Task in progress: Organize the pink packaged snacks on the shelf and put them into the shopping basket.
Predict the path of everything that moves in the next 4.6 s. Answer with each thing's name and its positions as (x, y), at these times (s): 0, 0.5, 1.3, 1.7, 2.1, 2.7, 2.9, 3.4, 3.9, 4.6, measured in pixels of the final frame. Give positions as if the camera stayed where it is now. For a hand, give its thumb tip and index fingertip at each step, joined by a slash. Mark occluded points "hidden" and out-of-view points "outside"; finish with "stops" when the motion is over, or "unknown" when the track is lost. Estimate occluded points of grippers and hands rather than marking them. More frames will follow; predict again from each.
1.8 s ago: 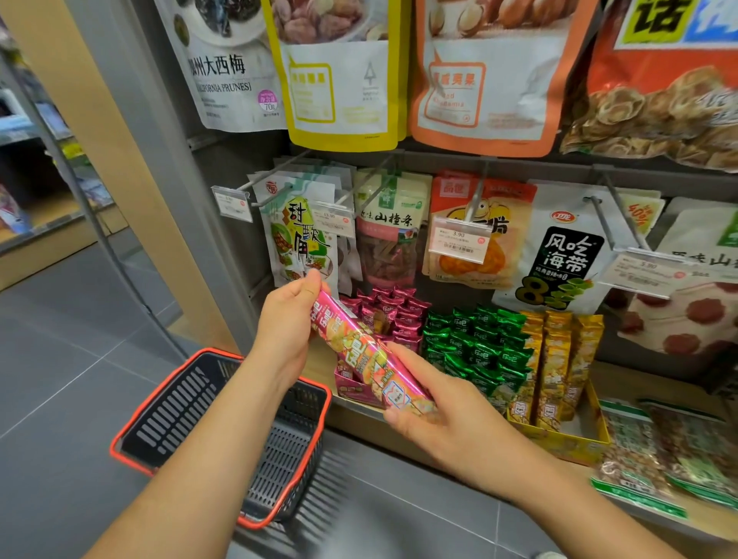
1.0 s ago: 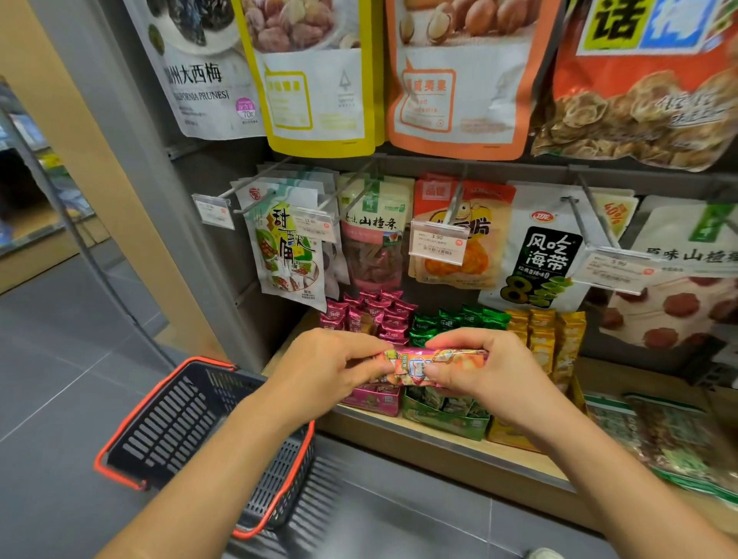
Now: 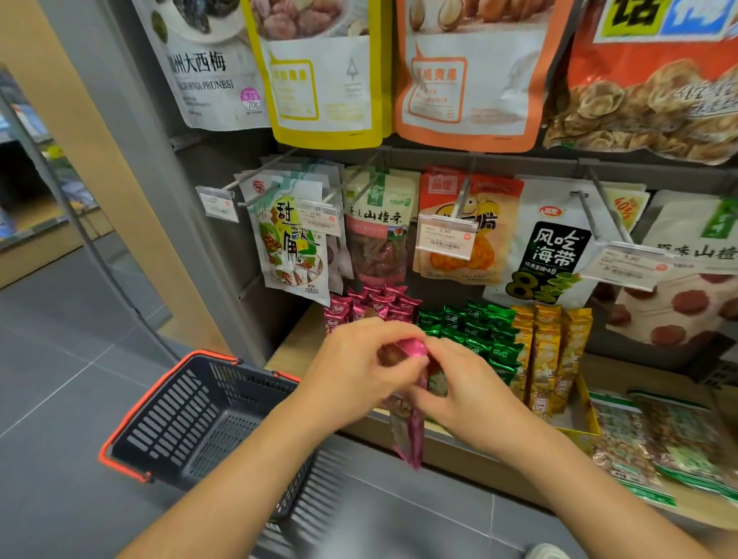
pink snack packet: (408, 398) (376, 354) (402, 337) (408, 339) (436, 358) (391, 302) (395, 311) (390, 307) (379, 314) hidden
left hand: (425, 358)/(432, 331) (317, 299)/(342, 300) (320, 327)/(310, 317) (331, 353)/(309, 342) (383, 388)/(371, 378) (361, 353)/(362, 331) (337, 331)/(344, 304) (375, 315)/(395, 300) (362, 307)/(373, 300) (271, 300)/(275, 288)
right hand: (396, 385)/(394, 350) (387, 400)/(379, 341) (459, 337)/(442, 316) (477, 325)/(454, 308) (465, 333)/(452, 314) (412, 300)/(404, 281) (414, 312)/(400, 300) (395, 312)/(398, 286) (386, 292)/(375, 275) (381, 309)/(381, 291)

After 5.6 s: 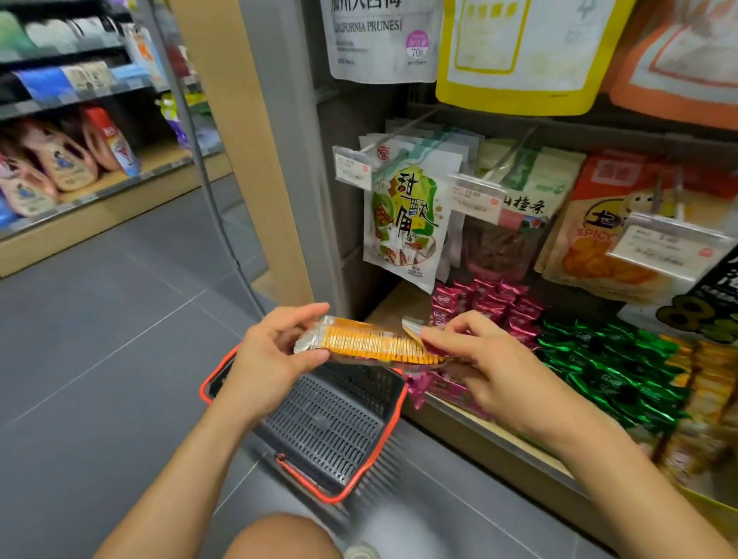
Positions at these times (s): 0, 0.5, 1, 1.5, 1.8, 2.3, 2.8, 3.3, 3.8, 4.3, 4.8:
torn-open pink snack packet with yellow chips: (369, 343) (334, 400) (319, 419) (339, 430) (348, 427) (370, 436) stops
pink snack packet: hidden hidden hidden hidden hidden hidden hidden hidden (556, 304) (609, 460) (666, 503)
left hand: (326, 357)/(330, 307) (310, 434)/(308, 411) (287, 407)/(287, 406) (312, 418)/(314, 409) (317, 414)/(325, 400) (392, 354)/(406, 355) (481, 339)/(493, 282) (474, 344)/(493, 308) (487, 354)/(493, 303) (601, 351)/(617, 371) (597, 361)/(601, 351)
right hand: (442, 366)/(405, 330) (380, 383)/(373, 349) (392, 403)/(400, 371) (388, 412)/(401, 374) (393, 426)/(408, 384) (439, 376)/(433, 355) (520, 311)/(513, 293) (496, 305)/(499, 298) (596, 327)/(598, 316) (638, 384)/(664, 391) (608, 371)/(548, 382)

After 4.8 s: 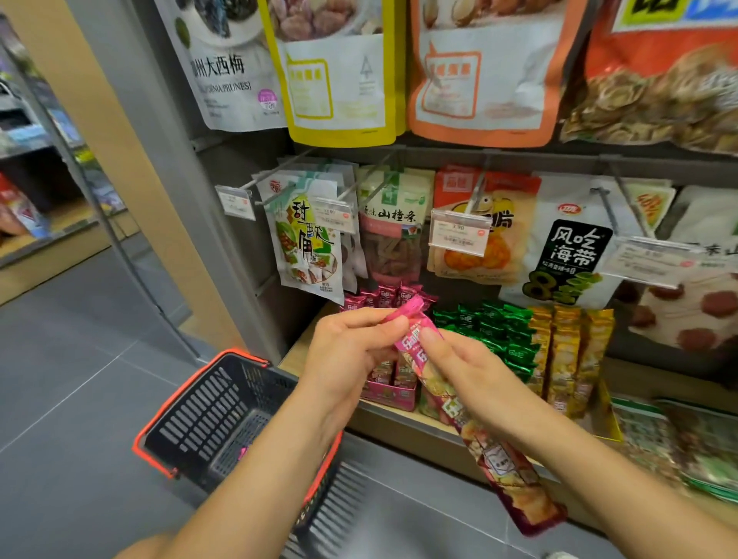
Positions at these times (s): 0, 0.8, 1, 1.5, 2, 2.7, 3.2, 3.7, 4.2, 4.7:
pink snack packet: (470, 421) (458, 433) (429, 404) (456, 404) (459, 399) (412, 368) (454, 428) (402, 366) (393, 361) (391, 337)
left hand: (411, 324)/(419, 317) (382, 308)/(396, 332) (352, 293)/(362, 323) (393, 357)/(404, 339) (401, 365)/(410, 355) (427, 364)/(430, 339) (424, 334)/(410, 308) (342, 283)/(350, 292) (306, 281)/(338, 286) (315, 278)/(328, 288)
right hand: (418, 330)/(400, 353) (391, 399)/(387, 384) (396, 417)/(386, 390) (414, 413)/(415, 394) (438, 415)/(417, 367) (436, 367)/(436, 331) (421, 363)/(396, 327) (405, 397)/(397, 360) (416, 390)/(405, 390) (440, 393)/(427, 341)

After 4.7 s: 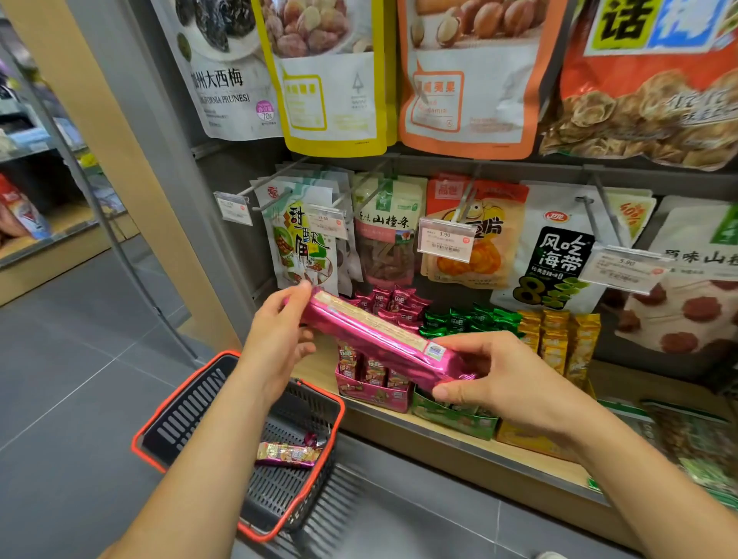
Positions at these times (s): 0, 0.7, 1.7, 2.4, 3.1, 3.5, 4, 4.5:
pink snack packet: (381, 339) (405, 322) (417, 292) (380, 280) (397, 299) hidden hidden hidden
left hand: (308, 282)/(321, 292) (341, 323)/(355, 305) (369, 336)/(382, 298) (367, 347)/(386, 331) (370, 342)/(383, 308) (382, 353)/(391, 309) (385, 353)/(389, 316) (375, 340)/(388, 314)
right hand: (425, 393)/(413, 343) (469, 303)/(468, 292) (441, 323)/(431, 287) (384, 264)/(383, 237) (393, 324)/(389, 317) (409, 281)/(406, 278) (395, 281)/(393, 276) (419, 293)/(410, 282)

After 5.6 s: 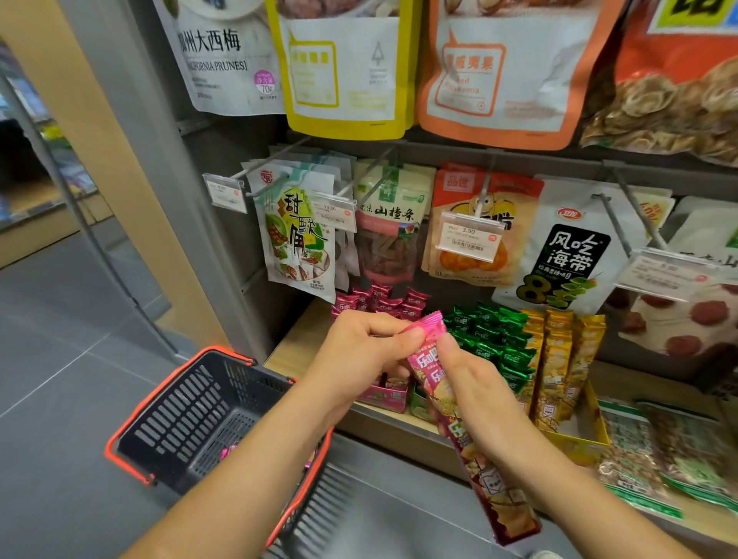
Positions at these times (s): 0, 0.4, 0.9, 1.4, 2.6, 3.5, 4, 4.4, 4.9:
pink snack packet: (467, 429) (466, 422) (476, 432) (470, 422) (444, 386) (432, 363) (428, 386) (427, 367) (395, 345)
left hand: (424, 333)/(435, 345) (409, 333)/(421, 327) (426, 332)/(426, 339) (403, 312)/(420, 309) (420, 376)/(426, 358) (425, 362)/(426, 338) (432, 352)/(424, 332) (416, 342)/(423, 336) (340, 279)/(350, 278)
right hand: (439, 334)/(410, 382) (429, 355)/(414, 344) (418, 368)/(406, 371) (421, 375)/(407, 370) (441, 398)/(435, 384) (442, 368)/(458, 324) (429, 377)/(422, 333) (426, 382)/(410, 343) (404, 386)/(401, 338)

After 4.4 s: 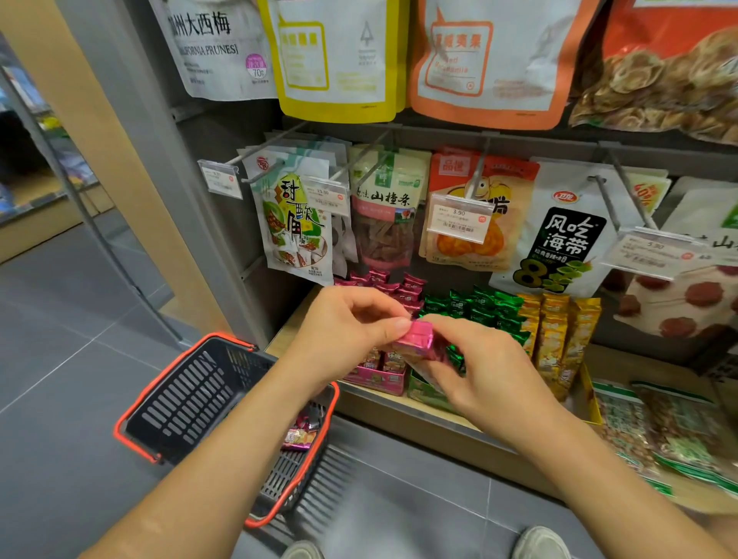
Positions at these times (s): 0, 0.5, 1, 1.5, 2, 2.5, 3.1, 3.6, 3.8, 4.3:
pink snack packet: (417, 346) (387, 324) (389, 327) (429, 314) (428, 322) (408, 366) (403, 282) (407, 254) (402, 253) (399, 249)
left hand: (407, 322)/(413, 315) (332, 261)/(342, 260) (321, 270)/(337, 273) (374, 302)/(377, 281) (399, 320)/(404, 303) (423, 330)/(425, 310) (366, 288)/(379, 265) (387, 288)/(391, 274) (381, 290)/(384, 282) (382, 298)/(389, 286)
right hand: (417, 361)/(402, 323) (395, 364)/(393, 319) (409, 379)/(403, 308) (465, 312)/(460, 296) (447, 319)/(451, 294) (415, 342)/(412, 317) (418, 301)/(410, 261) (417, 266)/(421, 235) (411, 250)/(408, 223) (407, 241)/(404, 222)

